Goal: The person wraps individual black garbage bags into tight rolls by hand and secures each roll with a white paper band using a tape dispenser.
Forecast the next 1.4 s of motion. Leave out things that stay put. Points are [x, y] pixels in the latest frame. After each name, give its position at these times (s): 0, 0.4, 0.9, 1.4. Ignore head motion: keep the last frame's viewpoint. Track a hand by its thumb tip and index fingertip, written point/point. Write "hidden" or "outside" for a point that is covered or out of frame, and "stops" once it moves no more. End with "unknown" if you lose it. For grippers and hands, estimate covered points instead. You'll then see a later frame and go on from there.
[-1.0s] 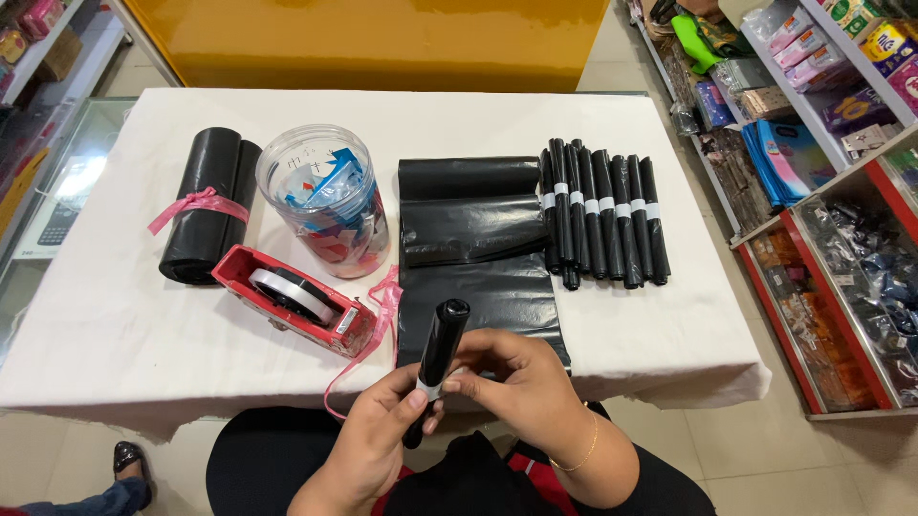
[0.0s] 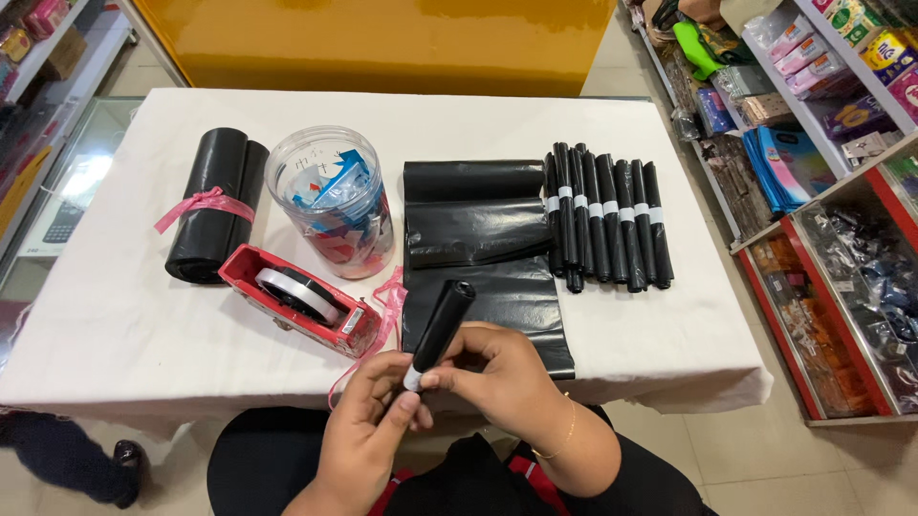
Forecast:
rolled black garbage bag with white paper band: [423, 360] [367, 358] [273, 360] [250, 367]
left hand: [414, 397]/[414, 359] [371, 393]/[357, 380] [290, 392]/[265, 385] [273, 401]/[248, 387]
right hand: [420, 377]/[438, 377] [373, 375]/[387, 361] [321, 306]/[335, 299] [343, 324]/[349, 328]

